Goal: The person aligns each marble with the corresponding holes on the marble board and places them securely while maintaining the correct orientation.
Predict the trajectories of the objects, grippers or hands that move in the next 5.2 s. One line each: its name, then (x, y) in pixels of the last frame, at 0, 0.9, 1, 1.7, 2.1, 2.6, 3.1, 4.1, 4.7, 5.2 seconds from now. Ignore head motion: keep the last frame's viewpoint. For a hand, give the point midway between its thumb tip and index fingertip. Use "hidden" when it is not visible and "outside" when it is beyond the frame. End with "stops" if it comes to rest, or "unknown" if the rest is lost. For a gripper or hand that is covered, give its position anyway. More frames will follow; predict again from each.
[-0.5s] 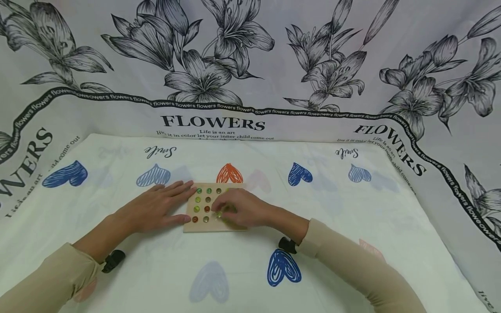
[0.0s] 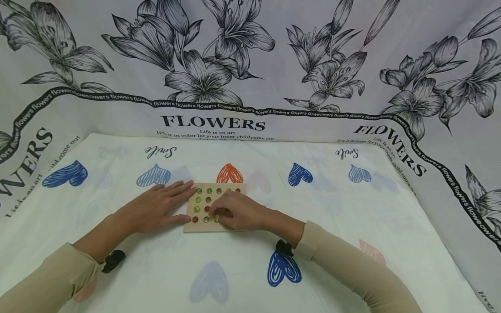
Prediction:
amber glass marble: hidden (272, 220) (272, 220) (272, 220) (272, 220) (271, 217) (258, 203) (222, 204) (217, 208) (217, 208)
right hand: (207, 221) (247, 197) (251, 200) (266, 219) (265, 222) (263, 217) (251, 202) (214, 205) (208, 209) (215, 203)

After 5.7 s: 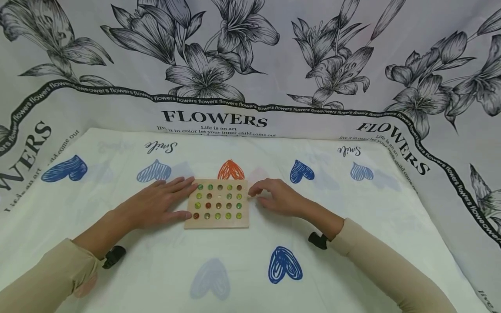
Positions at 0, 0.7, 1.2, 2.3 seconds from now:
dark glass marble: hidden (265, 205) (252, 196) hidden
right hand: (247, 198) (256, 205) (244, 197) unknown

